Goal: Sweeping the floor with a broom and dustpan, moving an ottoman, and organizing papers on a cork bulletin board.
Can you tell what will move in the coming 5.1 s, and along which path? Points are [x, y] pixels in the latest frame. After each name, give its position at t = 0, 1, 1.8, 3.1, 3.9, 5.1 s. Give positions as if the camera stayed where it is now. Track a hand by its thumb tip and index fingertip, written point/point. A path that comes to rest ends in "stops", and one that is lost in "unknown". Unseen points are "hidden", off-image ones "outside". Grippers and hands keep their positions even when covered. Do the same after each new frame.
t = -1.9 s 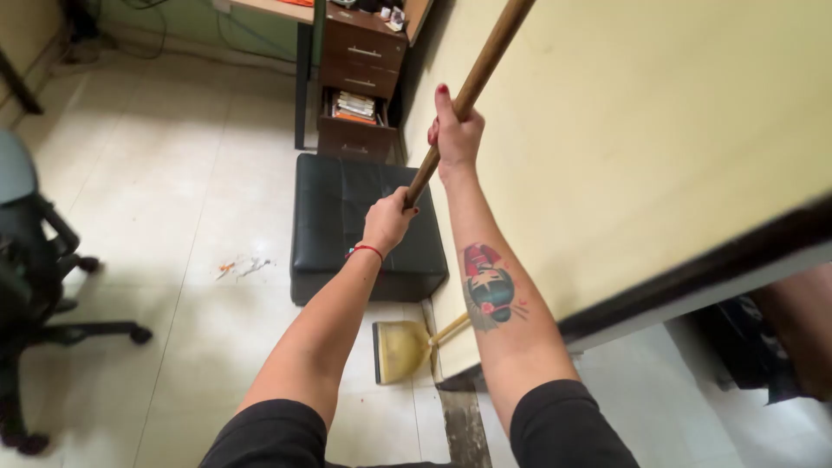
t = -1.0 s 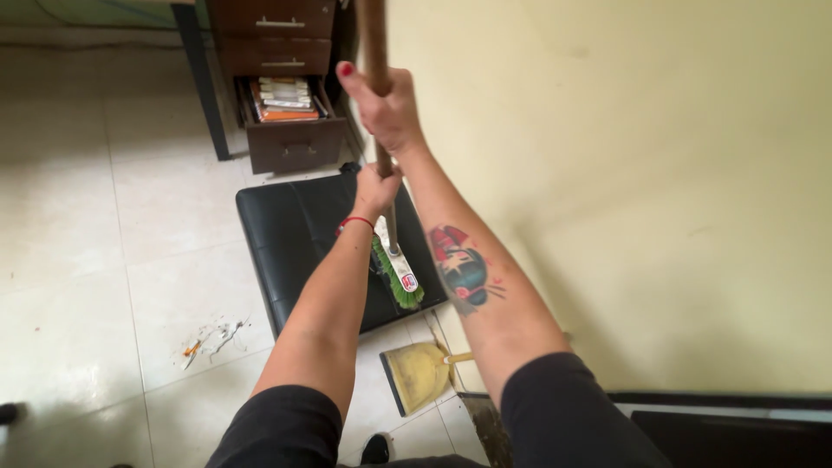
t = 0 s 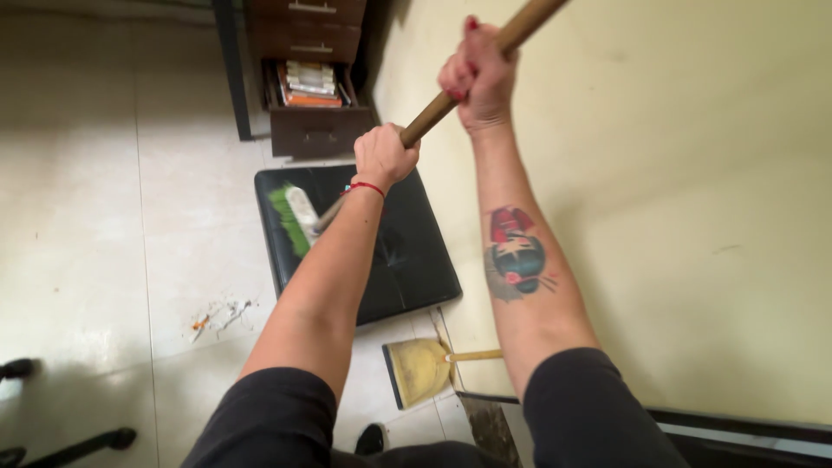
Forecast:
wooden-handled broom with green bristles: [390, 152] [375, 184] [235, 142] [205, 379] outside outside
left hand: [414, 138]/[410, 145] [402, 162]/[389, 169] [259, 117]/[234, 120] [258, 301]/[246, 304] [292, 394]/[282, 416] [264, 422]/[235, 426]
right hand: [473, 21]/[464, 40] [465, 59]/[471, 104] unknown

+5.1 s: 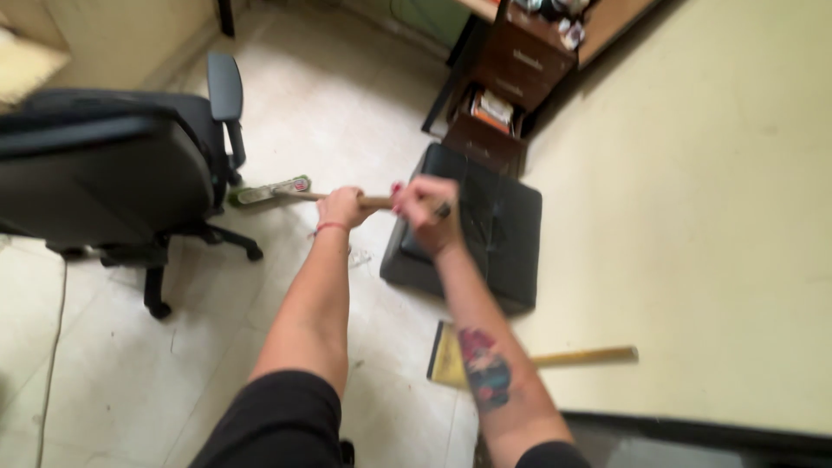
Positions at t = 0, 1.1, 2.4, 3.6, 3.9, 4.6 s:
wooden-handled broom with green bristles: [339, 200] [435, 222] [498, 356] [363, 337] [204, 337] [59, 170]
left hand: [383, 208]/[366, 204] [466, 223]/[454, 220] [495, 303]/[478, 302] [369, 290]/[348, 275] [234, 268]/[191, 264] [64, 168]/[49, 147]
right hand: [411, 190]/[402, 204] [519, 122]/[518, 158] [652, 328]/[646, 356] [326, 299]/[349, 307] [116, 256]/[138, 242] [36, 145]/[32, 109]

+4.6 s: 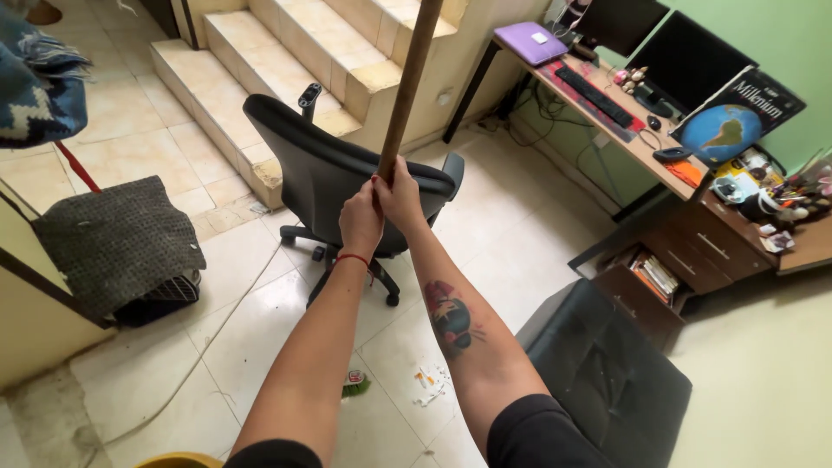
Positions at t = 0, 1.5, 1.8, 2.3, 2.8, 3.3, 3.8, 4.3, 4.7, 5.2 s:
wooden-handled broom with green bristles: [380, 195] [369, 199] [408, 196] [397, 201] [392, 193] [392, 199] [379, 381] stops
left hand: [378, 195]/[377, 181] [374, 205]/[356, 200] [399, 210]/[397, 213] [395, 213]/[385, 215] [404, 225]/[373, 189] [397, 222]/[369, 186] [417, 233]/[420, 207] [543, 361]/[557, 338] outside outside
right hand: [375, 178]/[385, 159] [393, 218]/[403, 200] [399, 193]/[407, 187] [394, 205]/[400, 211] [408, 215]/[423, 208] [416, 220]/[431, 212] [428, 228]/[441, 218] [562, 357]/[579, 341] outside outside

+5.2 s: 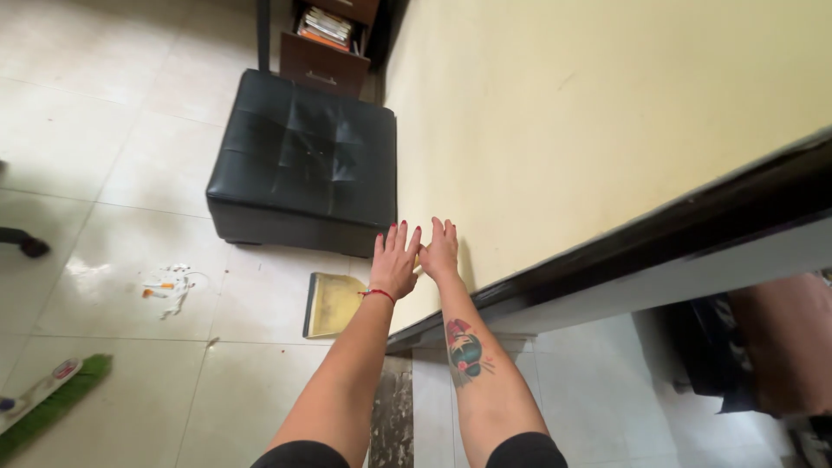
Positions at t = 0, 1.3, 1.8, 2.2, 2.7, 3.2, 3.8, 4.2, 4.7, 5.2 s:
wooden-handled broom with green bristles: [39, 403] [39, 403] [39, 403] [39, 403] outside outside outside outside outside outside
yellow long-handled dustpan: [345, 306] [206, 367] [122, 397] [52, 449] outside outside outside outside outside [89, 367]
left hand: [412, 274]/[417, 231] [211, 273]/[202, 273] outside outside unknown
right hand: [419, 248]/[436, 220] [168, 280]/[187, 257] outside outside outside outside outside outside outside outside

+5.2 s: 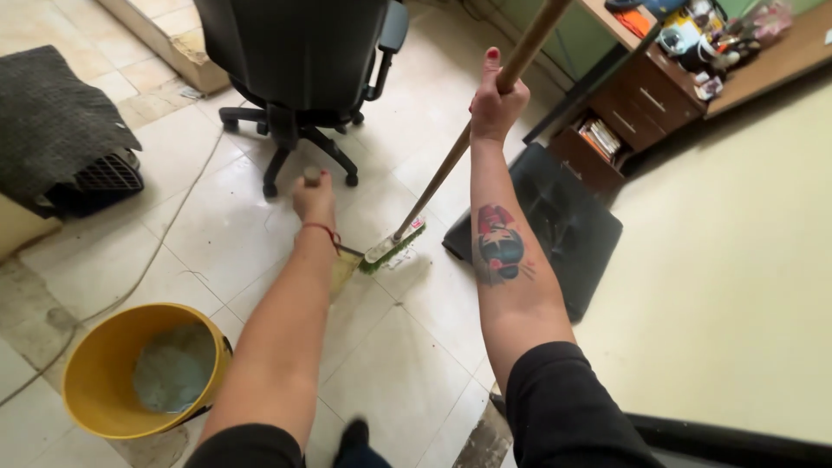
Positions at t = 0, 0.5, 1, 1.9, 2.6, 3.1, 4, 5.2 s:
wooden-handled broom with green bristles: [462, 143] [493, 166] [499, 206] [547, 230] [578, 279] [563, 288] [473, 228] [605, 388]
yellow long-handled dustpan: [338, 266] [334, 285] [368, 295] [376, 293] [368, 292] [379, 310] [355, 343] [376, 397]
left hand: [325, 171]/[318, 180] [352, 235]/[340, 238] [413, 279]/[398, 278] [423, 276]/[409, 274] [422, 282]/[409, 280] [439, 307]/[427, 302] [378, 319]/[365, 316] [412, 372]/[398, 365]
right hand: [494, 50]/[486, 92] [546, 107]/[528, 133] [527, 169]/[520, 193] [630, 188]/[604, 215] [705, 247]/[674, 267] [632, 263]/[607, 280] [506, 203]/[495, 226] [743, 382]/[688, 391]

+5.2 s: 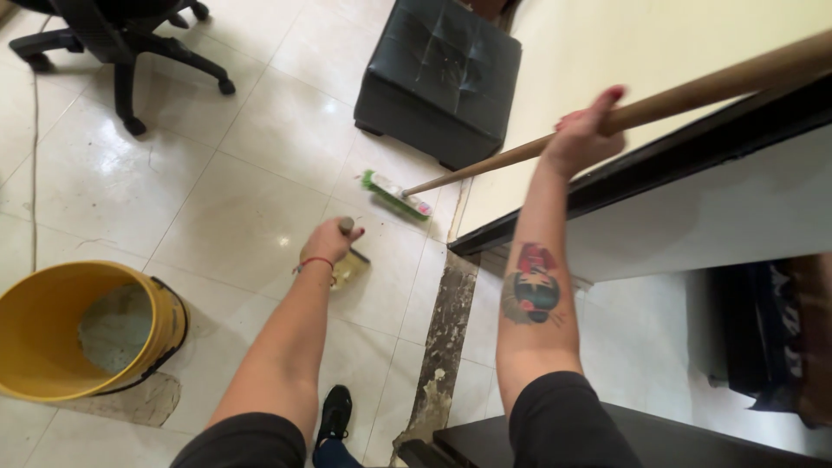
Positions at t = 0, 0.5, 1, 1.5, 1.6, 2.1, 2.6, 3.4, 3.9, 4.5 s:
wooden-handled broom with green bristles: [520, 153] [499, 156] [503, 155] [437, 151] [442, 157] [518, 145] [484, 174] [470, 167] [471, 175] [441, 179]
yellow long-handled dustpan: [341, 263] [334, 258] [343, 265] [314, 270] [315, 269] [318, 261] [319, 258] [324, 262] [319, 272] [321, 283]
left hand: [363, 229]/[349, 230] [373, 229]/[360, 229] [360, 228]/[345, 227] [354, 233]/[339, 236] [356, 233]/[342, 233] [358, 234]/[343, 234] [368, 230]/[355, 227] [367, 232]/[355, 232] [364, 239]/[351, 236] [353, 256]/[340, 252]
right hand: [620, 89]/[583, 123] [548, 85]/[531, 126] [579, 69]/[556, 112] [456, 68]/[458, 115] [467, 70]/[465, 113] [567, 97]/[545, 128] [537, 100]/[517, 147] [510, 105]/[499, 142] [508, 106]/[502, 145] [451, 120]/[446, 153]

